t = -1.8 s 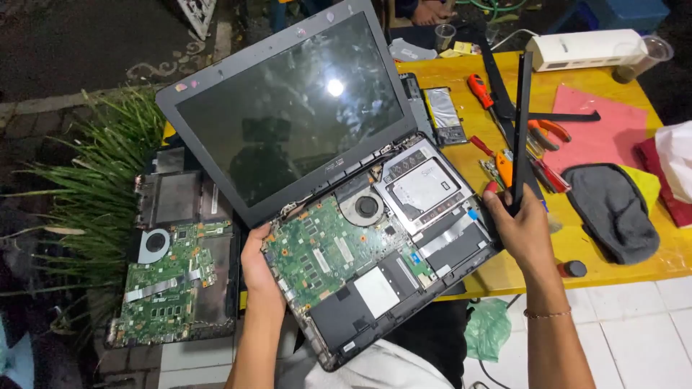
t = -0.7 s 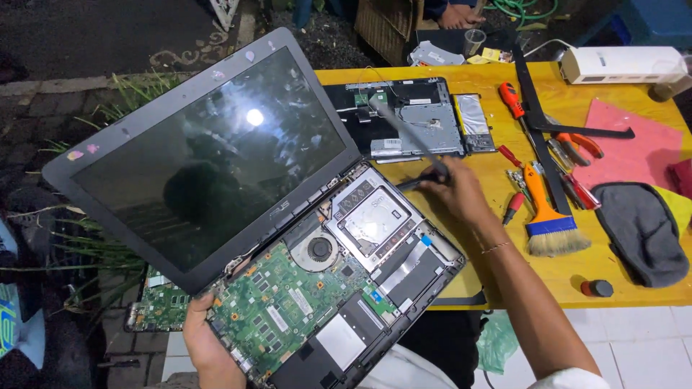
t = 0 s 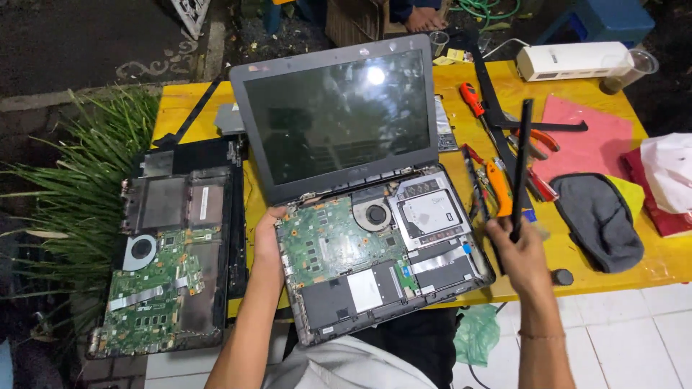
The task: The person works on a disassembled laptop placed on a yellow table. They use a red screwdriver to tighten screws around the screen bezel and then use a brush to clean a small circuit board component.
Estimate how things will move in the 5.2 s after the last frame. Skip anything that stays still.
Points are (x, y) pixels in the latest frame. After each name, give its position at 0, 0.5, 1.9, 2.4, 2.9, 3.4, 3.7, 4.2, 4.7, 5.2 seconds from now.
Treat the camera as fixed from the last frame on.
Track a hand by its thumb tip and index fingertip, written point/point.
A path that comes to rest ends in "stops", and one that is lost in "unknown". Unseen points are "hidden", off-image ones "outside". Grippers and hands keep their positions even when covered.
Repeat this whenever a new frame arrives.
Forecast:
black plastic hinge cover strip: (521, 169) (511, 187) (495, 192) (461, 192) (508, 160) (474, 146) stops
black plastic hinge cover strip: (480, 205) (463, 208) (429, 208) (392, 207) (362, 218) (352, 214) (349, 209) (349, 188) (354, 184) (360, 183)
left hand: (294, 213)/(298, 210) (302, 207)/(302, 200) (295, 187)/(276, 181) (396, 221)/(390, 197) (361, 213)/(361, 202) (346, 210)/(350, 192) (347, 205)/(349, 193) (301, 198)/(302, 180) (308, 195)/(315, 187) (310, 195)/(316, 189)
right hand: (483, 220)/(495, 233) (473, 231)/(485, 244) (440, 239)/(460, 258) (406, 242)/(428, 257) (507, 183)/(517, 190) (488, 182)/(515, 178) (390, 226)/(378, 210) (390, 193)/(388, 182) (395, 182)/(392, 176) (412, 184)/(403, 176)

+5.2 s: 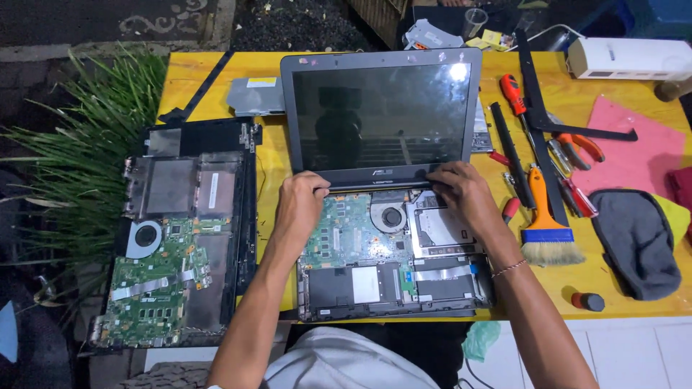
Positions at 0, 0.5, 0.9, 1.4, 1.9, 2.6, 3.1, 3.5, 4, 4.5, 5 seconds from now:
left hand: (326, 193)/(332, 186) (323, 193)/(326, 184) (322, 196)/(304, 179) (326, 200)/(296, 174) (326, 197)/(298, 174) (329, 198)/(302, 173) (329, 192)/(294, 165) (328, 194)/(295, 168) (326, 190)/(288, 163) (310, 186)/(291, 163) (315, 192)/(291, 165)
right hand: (437, 188)/(428, 179) (447, 189)/(439, 180) (444, 185)/(441, 177) (442, 189)/(451, 174) (446, 189)/(469, 167) (448, 186)/(474, 158) (445, 186)/(476, 146) (442, 187)/(473, 162) (352, 189)/(350, 184) (342, 191)/(347, 195) (340, 190)/(344, 195)

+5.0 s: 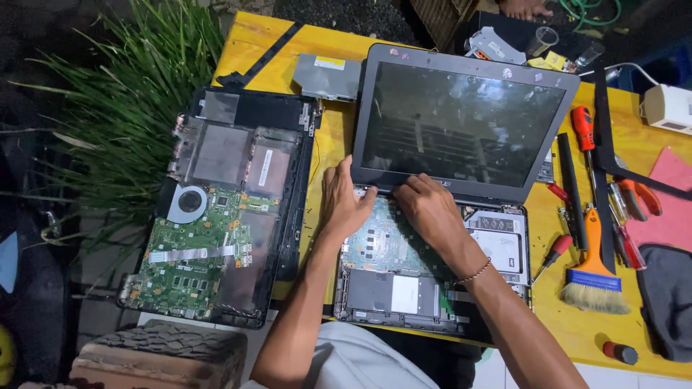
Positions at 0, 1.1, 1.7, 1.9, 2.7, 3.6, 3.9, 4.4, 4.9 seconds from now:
left hand: (373, 192)/(352, 158) (384, 194)/(353, 159) (383, 195)/(352, 158) (384, 195)/(351, 157) (386, 192)/(377, 185) (368, 185)/(360, 167) (367, 187)/(366, 171) (375, 191)/(379, 187) (375, 190)/(369, 173)
right hand: (398, 194)/(401, 199) (508, 211)/(506, 210) (514, 220)/(505, 208) (508, 218)/(497, 207) (505, 215)/(500, 208) (406, 192)/(407, 192) (405, 193)/(407, 197) (412, 197)/(409, 196) (413, 203)/(408, 196)

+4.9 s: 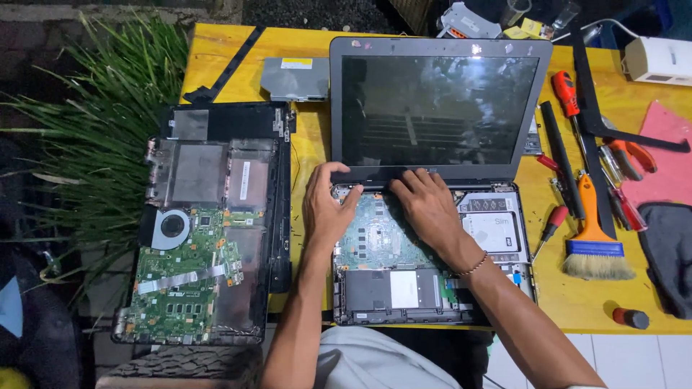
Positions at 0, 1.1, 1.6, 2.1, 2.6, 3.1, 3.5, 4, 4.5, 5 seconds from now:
left hand: (357, 188)/(348, 172) (357, 188)/(342, 179) (368, 191)/(353, 181) (368, 189)/(350, 177) (367, 187)/(350, 175) (368, 191)/(330, 151) (369, 189)/(332, 154) (369, 192)/(334, 160) (368, 189)/(333, 160) (373, 193)/(330, 156)
right hand: (399, 196)/(393, 190) (393, 189)/(395, 189) (431, 191)/(435, 188) (487, 187)/(506, 184) (483, 189)/(511, 187) (486, 184)/(544, 133) (480, 188)/(520, 153) (486, 185)/(525, 155) (483, 188)/(525, 159) (530, 175)/(557, 153)

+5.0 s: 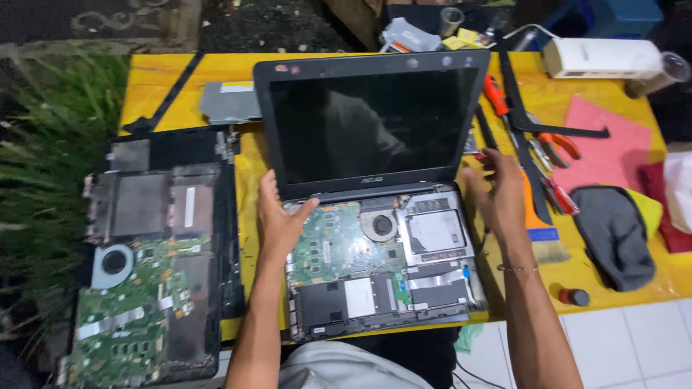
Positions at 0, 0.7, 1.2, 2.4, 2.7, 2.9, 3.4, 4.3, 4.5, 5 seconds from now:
small red screwdriver: (481, 158) (481, 158) (478, 162) (366, 189) (365, 191) (364, 192) (363, 189) (344, 206) (345, 198) (345, 194)
left hand: (320, 204)/(275, 172) (322, 203)/(276, 173) (314, 200)/(277, 171) (315, 198)/(280, 170) (315, 199)/(279, 171) (315, 199)/(280, 171) (310, 200)/(275, 170) stops
right hand: (464, 171)/(486, 148) (489, 166)/(496, 160) (478, 174)/(481, 164) (352, 190)/(356, 181) (351, 191)/(355, 182) (350, 192)/(355, 184) (348, 188)/(354, 181) (329, 206)/(336, 200) (328, 199)/(337, 193) (331, 196)/(339, 194)

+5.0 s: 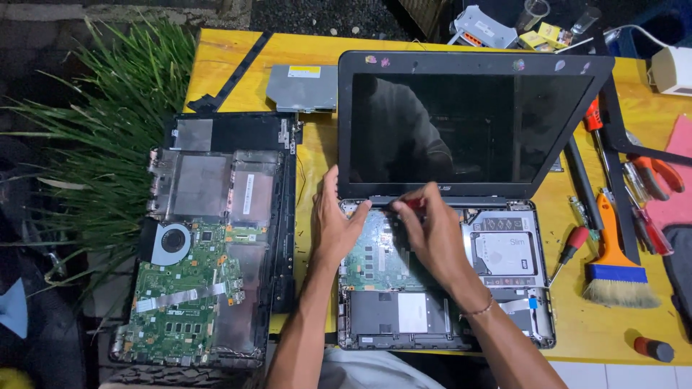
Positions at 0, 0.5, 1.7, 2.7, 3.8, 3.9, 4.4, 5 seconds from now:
small red screwdriver: (411, 203) (404, 204) (415, 188) (401, 191) (407, 197) (421, 202) (420, 217) (422, 183)
right hand: (396, 204)/(404, 202) (388, 207)/(396, 203) (392, 189)/(404, 191) (386, 194)/(398, 190) (389, 197)/(398, 196) (403, 199)/(412, 196) (403, 215)/(410, 208) (404, 188)/(414, 187)

